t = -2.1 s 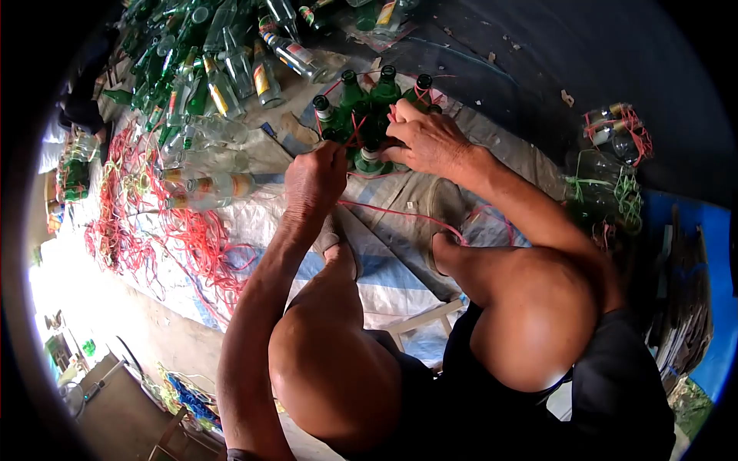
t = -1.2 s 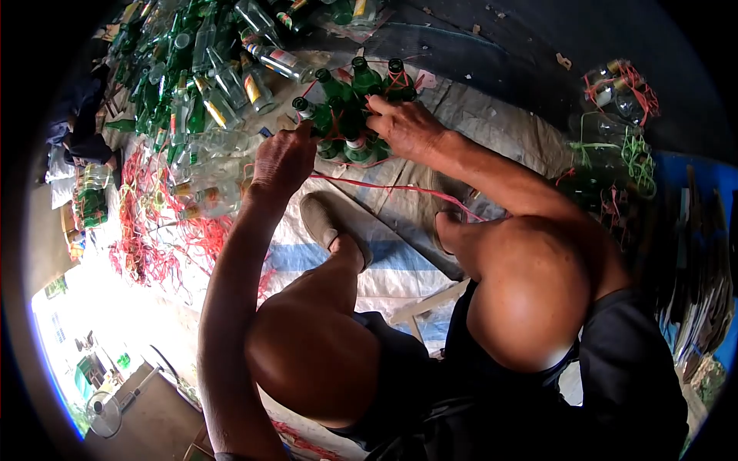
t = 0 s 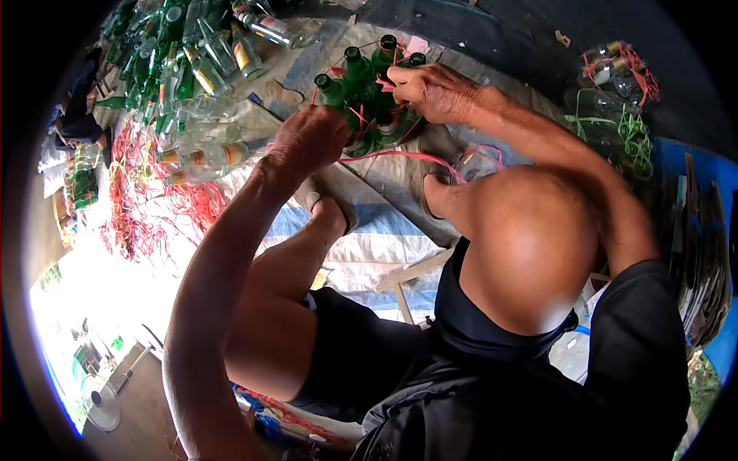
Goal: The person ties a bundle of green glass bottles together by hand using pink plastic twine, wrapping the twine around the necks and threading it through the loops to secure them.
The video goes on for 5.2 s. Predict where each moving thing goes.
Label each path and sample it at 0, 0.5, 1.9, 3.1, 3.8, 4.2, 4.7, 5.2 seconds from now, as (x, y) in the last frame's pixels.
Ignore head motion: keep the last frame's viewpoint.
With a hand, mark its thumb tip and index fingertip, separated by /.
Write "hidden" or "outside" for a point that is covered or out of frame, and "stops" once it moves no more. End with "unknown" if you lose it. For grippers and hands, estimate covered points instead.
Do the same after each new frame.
bundle of green glass bottles: (364, 98) (371, 101) (351, 125) (355, 114) stops
pink plastic twine: (360, 116) (367, 120) (346, 143) (342, 136) (348, 128) (351, 122) (352, 122) (347, 127)
left hand: (342, 132)/(335, 137) (348, 129)/(346, 134) (337, 148)/(342, 150) (340, 131)/(341, 136) (341, 132)/(347, 133) (341, 132)/(348, 132) (339, 134)/(346, 134) (330, 140)/(331, 144)
right hand: (410, 98)/(402, 95) (421, 105)/(409, 106) (356, 115)/(344, 116) (353, 131)/(343, 136) (362, 110)/(370, 102) (363, 91)/(368, 83) (357, 87)/(362, 84) (364, 93)/(360, 93)

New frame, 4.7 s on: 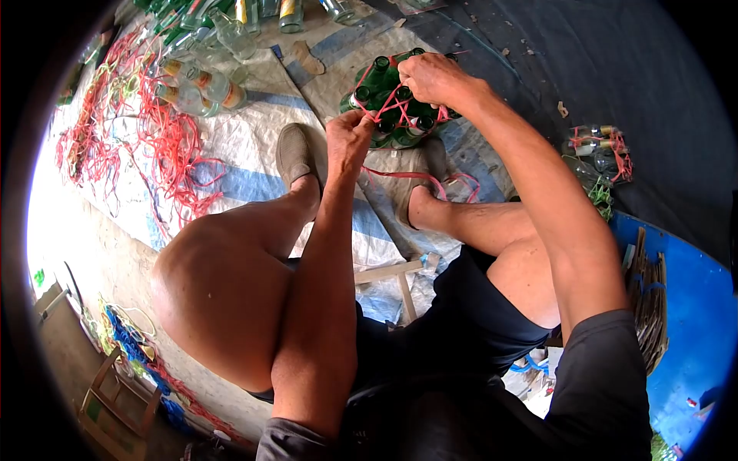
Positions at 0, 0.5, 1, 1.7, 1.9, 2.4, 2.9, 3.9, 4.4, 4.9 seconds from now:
bundle of green glass bottles: (394, 101) (394, 101) (407, 98) (410, 97) (410, 98) (413, 111) (416, 115) (418, 113) (415, 113) (412, 114)
pink plastic twine: (387, 107) (383, 110) (403, 97) (433, 95) (432, 96) (428, 110) (432, 109) (434, 112) (425, 105) (410, 132)
left hand: (373, 113)/(375, 117) (362, 114)/(357, 120) (357, 105)/(352, 94) (358, 107)/(361, 87) (365, 123)/(364, 105) (405, 164)/(395, 160) (405, 165)/(389, 165) (404, 144)/(395, 142) (389, 138)/(380, 136) (389, 157)/(385, 154)
right hand: (409, 79)/(412, 79) (417, 87)/(407, 86) (418, 125)/(428, 116) (422, 130)/(426, 120) (433, 129)/(433, 119) (455, 126)/(446, 116) (434, 148)/(429, 130) (424, 142)/(422, 126) (418, 143)/(421, 124) (421, 151)/(422, 119)

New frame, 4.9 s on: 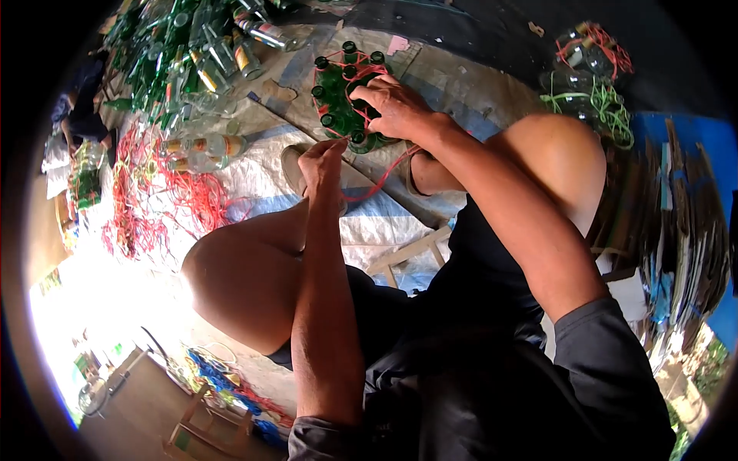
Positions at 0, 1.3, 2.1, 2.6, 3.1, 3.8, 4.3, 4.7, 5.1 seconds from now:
pink plastic twine: (353, 113) (338, 130) (345, 128) (350, 118) (355, 113) (355, 112) (349, 106) (359, 99) (359, 99)
left hand: (343, 141)/(343, 140) (337, 132)/(336, 140) (340, 129)/(340, 135) (339, 127)/(341, 130) (344, 127)/(349, 128) (340, 131)/(343, 131) (328, 129)/(319, 116) (325, 124)/(321, 106) (324, 126)/(324, 109)
right hand: (371, 123)/(355, 98) (358, 135)/(340, 136) (355, 118)/(353, 116) (366, 95)/(370, 92) (371, 79)/(373, 77) (365, 84)/(364, 87) (362, 102)/(364, 102) (345, 142)/(358, 131) (357, 140)/(365, 132)

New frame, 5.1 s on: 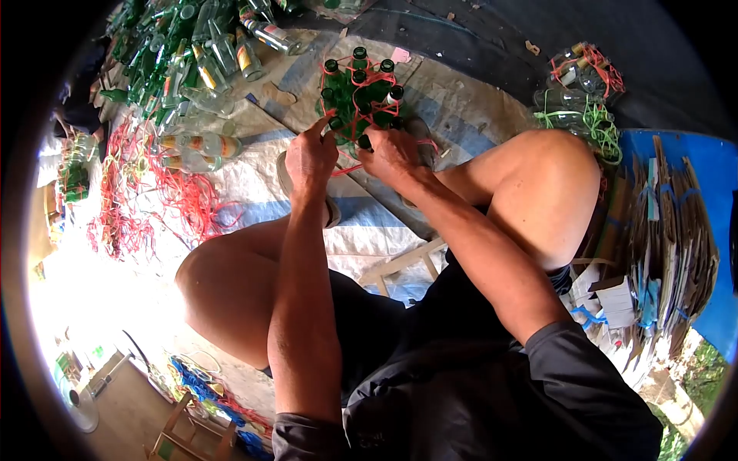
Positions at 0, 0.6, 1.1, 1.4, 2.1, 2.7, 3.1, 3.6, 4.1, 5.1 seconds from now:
bundle of green glass bottles: (361, 99) (355, 121) (356, 128) (353, 129) (353, 126) (356, 116) (364, 113) (356, 119) (345, 127) (340, 128)
pink plastic twine: (367, 106) (366, 131) (368, 138) (365, 139) (364, 134) (376, 112) (376, 111) (348, 144) (340, 149) (341, 150)
left hand: (330, 131)/(331, 114) (355, 159)/(350, 145) (365, 161)/(355, 153) (363, 164)/(350, 152) (351, 159)/(349, 158) (356, 134)/(352, 132) (351, 136)/(343, 139) (346, 149)/(337, 153) (336, 159)/(337, 158) (342, 155)/(341, 159)
right hand: (362, 147)/(369, 140) (397, 152)/(388, 143) (400, 157)/(391, 141) (390, 147)/(387, 137) (384, 145)/(373, 137) (378, 153)/(367, 129) (384, 146)/(372, 129) (379, 147)/(369, 133) (375, 148)/(362, 124) (358, 139)/(347, 146)

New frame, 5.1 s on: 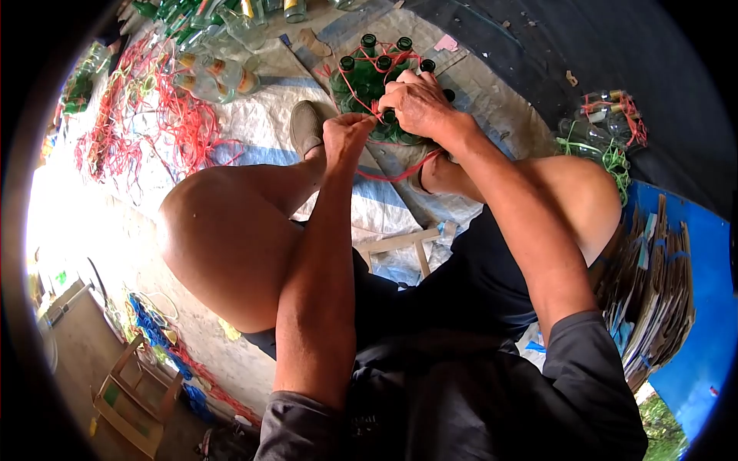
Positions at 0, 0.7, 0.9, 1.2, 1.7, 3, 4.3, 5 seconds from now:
pink plastic twine: (376, 112) (371, 111) (372, 109) (378, 107) (384, 105) stops
left hand: (374, 118)/(370, 122) (370, 110)/(361, 116) (372, 109)/(365, 113) (371, 110)/(366, 113) (374, 110)/(372, 112) (378, 108)/(381, 112) stops
right hand: (399, 106)/(384, 110) (401, 112)/(375, 112) (399, 104)/(382, 104) (398, 100)/(398, 94) (411, 96)/(422, 90) (422, 79)/(427, 78) (421, 78)/(414, 75) (420, 81)/(419, 78)

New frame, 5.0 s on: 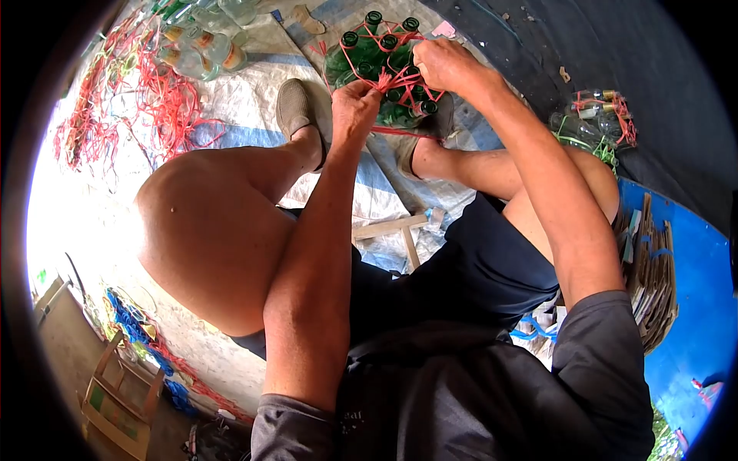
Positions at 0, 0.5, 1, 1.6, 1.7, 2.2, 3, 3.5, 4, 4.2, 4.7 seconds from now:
bundle of green glass bottles: (381, 71) (381, 71) (381, 71) (383, 70) (383, 71) (382, 71) (386, 69) (397, 68) (396, 65) (396, 66) (390, 65)
left hand: (380, 87)/(381, 93) (377, 89)/(379, 94) (374, 87)/(376, 91) (367, 91)/(366, 93) (367, 91)/(367, 94) (366, 87)/(364, 88) (360, 80)/(355, 83) (364, 58)/(360, 61) (363, 52)/(358, 51) (360, 54)/(356, 54) (349, 64)/(339, 64)
right hand: (426, 63)/(424, 61) (428, 68)/(424, 64) (431, 66)/(423, 64) (419, 75)/(410, 67) (415, 76)/(407, 69) (405, 74)/(404, 70) (385, 94)/(400, 73) (393, 90)/(405, 74) (389, 93)/(405, 70) (389, 94)/(404, 80) (390, 94)/(404, 68)

